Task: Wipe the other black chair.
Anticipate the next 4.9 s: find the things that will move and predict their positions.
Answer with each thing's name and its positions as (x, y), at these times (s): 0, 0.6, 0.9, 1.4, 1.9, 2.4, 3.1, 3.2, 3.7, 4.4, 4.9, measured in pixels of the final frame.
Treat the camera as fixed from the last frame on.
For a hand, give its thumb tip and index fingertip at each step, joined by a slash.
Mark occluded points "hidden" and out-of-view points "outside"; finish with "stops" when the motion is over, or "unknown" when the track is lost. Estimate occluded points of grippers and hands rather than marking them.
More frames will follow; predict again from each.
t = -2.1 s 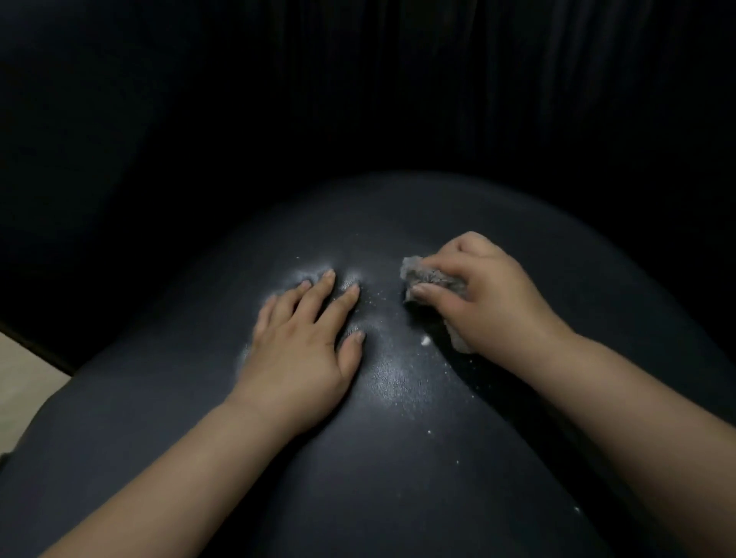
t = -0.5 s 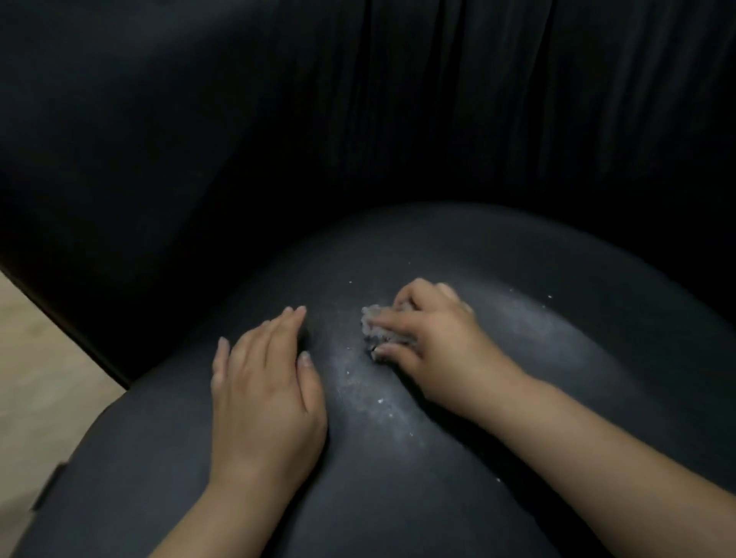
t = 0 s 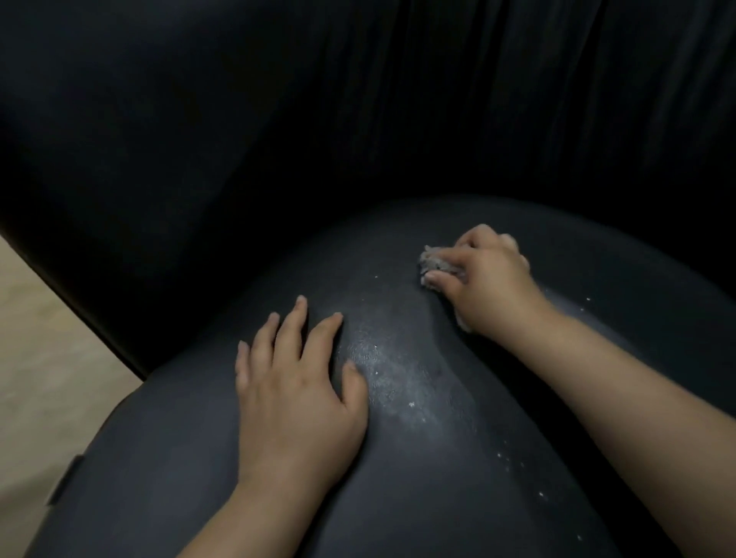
small gray cleaning cloth: (440, 268) (357, 286) (362, 293) (405, 305) (420, 324) (457, 404) (538, 399) (484, 483) (609, 441) outside (641, 364)
left hand: (350, 363)/(337, 318) (347, 366)/(311, 308) (340, 364)/(309, 307) (328, 363)/(305, 296) (321, 353)/(319, 292) (389, 372)/(399, 323) (459, 445)/(450, 365) (455, 447)/(447, 369) (535, 523)/(505, 401) (587, 521)/(529, 403) (558, 428)/(519, 343)
right hand: (420, 265)/(422, 244) (341, 295)/(335, 264) (354, 302)/(344, 285) (397, 305)/(385, 290) (410, 333)/(403, 310) (449, 416)/(435, 379) (524, 416)/(516, 384) (481, 522)/(464, 472) (596, 460)/(587, 421) outside/(619, 523) (613, 370)/(614, 333)

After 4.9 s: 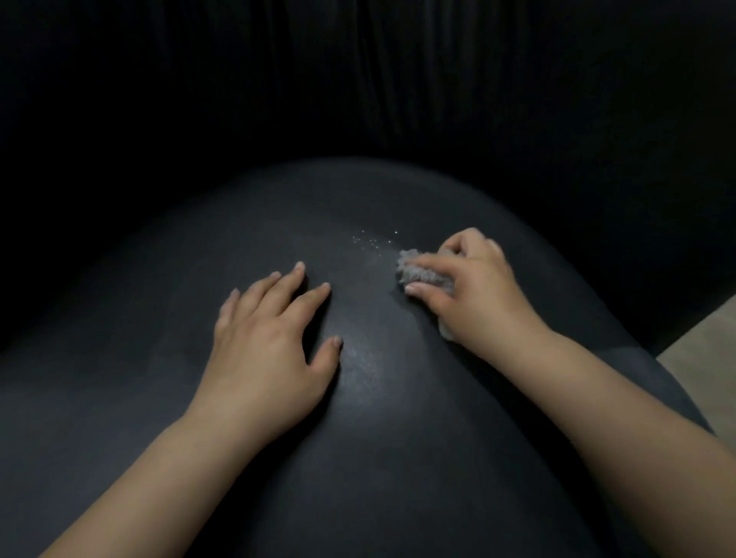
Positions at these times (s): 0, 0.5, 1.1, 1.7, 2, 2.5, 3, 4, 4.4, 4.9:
small gray cleaning cloth: (423, 274) (420, 207) (339, 227) (368, 189) (286, 206) (362, 192) (392, 221) (308, 204) (146, 254) (248, 260)
left hand: (340, 335)/(327, 277) (324, 301)/(309, 265) (321, 306)/(309, 268) (324, 307)/(311, 265) (323, 309)/(310, 269) (323, 306)/(312, 267) (321, 304)/(307, 266) (165, 345)/(142, 306) (126, 362)/(82, 317) (179, 356)/(135, 300)
right hand: (401, 283)/(405, 254) (412, 206)/(416, 196) (334, 235)/(333, 224) (362, 184)/(366, 185) (279, 212)/(277, 198) (346, 189)/(357, 182) (366, 236)/(385, 226) (287, 202)/(310, 202) (113, 263)/(145, 248) (224, 269)/(245, 259)

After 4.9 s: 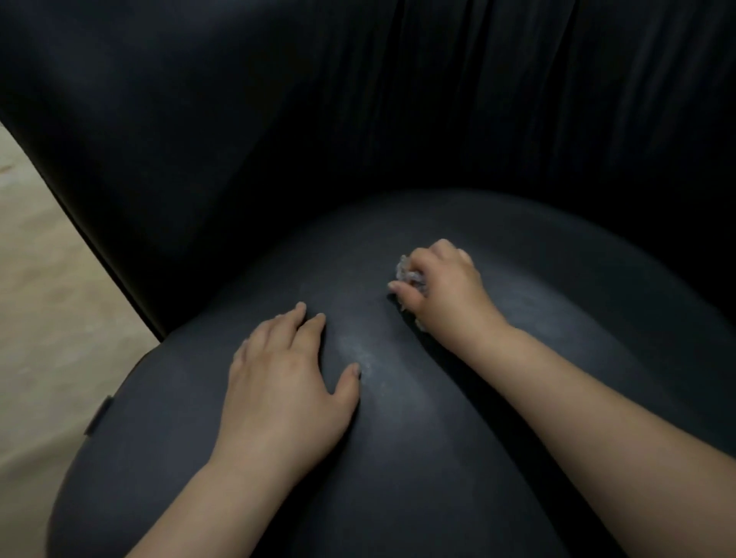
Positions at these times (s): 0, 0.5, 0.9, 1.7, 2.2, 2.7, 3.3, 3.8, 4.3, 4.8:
small gray cleaning cloth: (411, 277) (410, 276) (446, 280) outside outside outside outside outside outside outside
left hand: (362, 355)/(324, 295) (404, 375)/(357, 305) (379, 366)/(348, 302) outside outside outside outside outside outside outside
right hand: (389, 281)/(406, 276) (392, 283)/(412, 275) (426, 283)/(447, 280) outside outside outside outside outside outside outside

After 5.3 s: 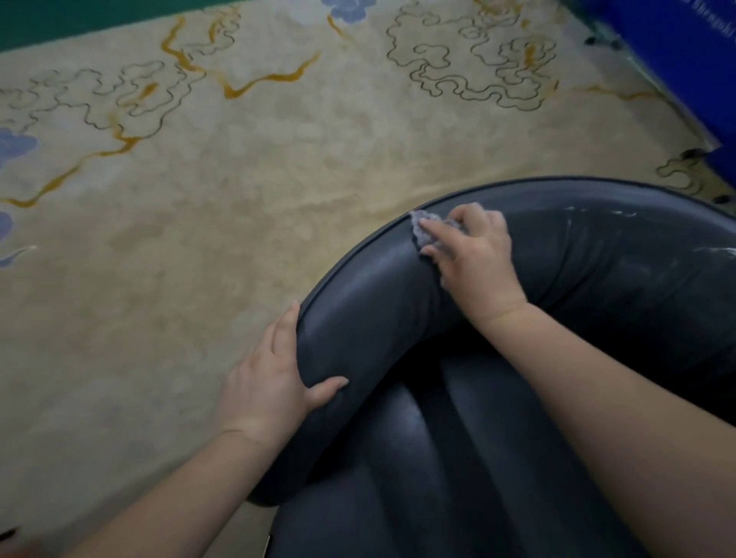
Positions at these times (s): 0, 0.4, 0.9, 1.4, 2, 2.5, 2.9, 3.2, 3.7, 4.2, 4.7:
small gray cleaning cloth: (432, 231) (486, 213) (498, 214) (575, 210) (596, 202) (583, 210) (610, 196) (704, 224) (697, 223) (687, 312) outside
left hand: (349, 371)/(291, 292) (347, 376)/(290, 295) (417, 313)/(353, 231) (516, 285)/(480, 173) (518, 282)/(476, 185) (515, 283)/(475, 186) (514, 283)/(475, 187) (512, 282)/(476, 188) (514, 280)/(477, 185) (598, 302)/(603, 229) (724, 403)/(734, 342)
right hand: (429, 242)/(425, 224) (478, 228)/(476, 211) (492, 224)/(487, 209) (568, 221)/(568, 201) (582, 215)/(587, 196) (572, 222)/(576, 203) (591, 205)/(602, 183) (682, 227)/(682, 222) (676, 232)/(675, 221) (685, 276)/(689, 260) outside

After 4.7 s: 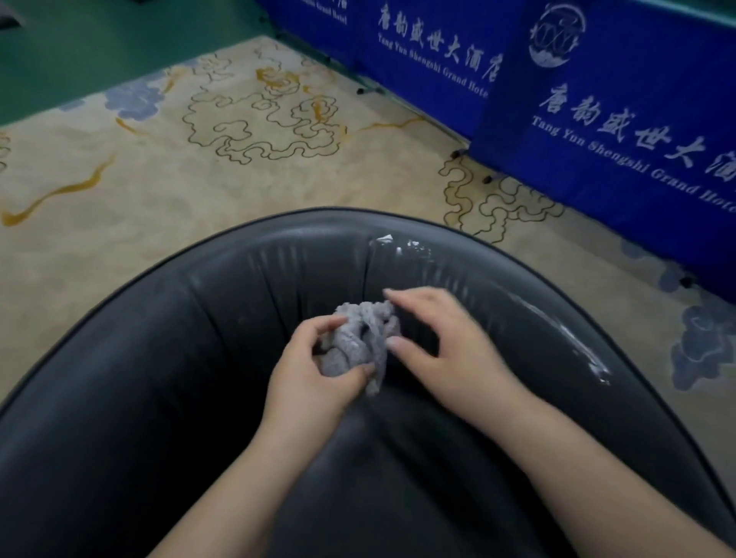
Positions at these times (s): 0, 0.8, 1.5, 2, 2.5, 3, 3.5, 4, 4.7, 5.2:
small gray cleaning cloth: (360, 339) (371, 227) (387, 250) (423, 277) (421, 334) (409, 380) (412, 373) (385, 243) (448, 284) (479, 312)
left hand: (372, 370)/(352, 319) (381, 264)/(373, 224) (374, 237)/(375, 213) (418, 278)/(412, 240) (408, 319)/(408, 300) (415, 391)/(402, 358) (429, 373)/(421, 330) (396, 263)/(366, 212) (438, 308)/(445, 272) (467, 333)/(480, 300)
right hand: (388, 337)/(386, 287) (469, 310)/(510, 237) (468, 308)/(512, 237) (461, 315)/(483, 240) (420, 362)/(420, 354) (414, 394)/(430, 356) (415, 376)/(416, 366) (479, 318)/(498, 272) (481, 319)/(508, 260) (501, 340)/(533, 276)

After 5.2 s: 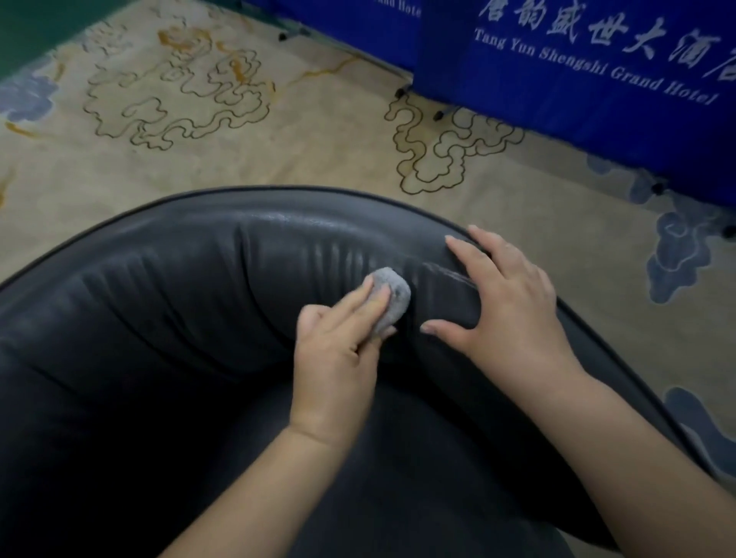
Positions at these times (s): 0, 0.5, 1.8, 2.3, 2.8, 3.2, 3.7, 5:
small gray cleaning cloth: (389, 298) (423, 266) (494, 271) (553, 326) (558, 369) (549, 344) (563, 442) (459, 356)
left hand: (380, 327)/(386, 282) (401, 287)/(413, 248) (483, 280)/(491, 250) (527, 344)/(552, 318) (529, 393)/(558, 361) (523, 365)/(545, 334) (533, 445)/(564, 426) (461, 386)/(442, 346)
right hand: (423, 327)/(451, 237) (478, 369)/(526, 266) (524, 406)/(591, 314) (534, 419)/(609, 333) (535, 431)/(613, 334) (550, 457)/(635, 359) (545, 469)/(639, 367) (576, 429)/(609, 342)

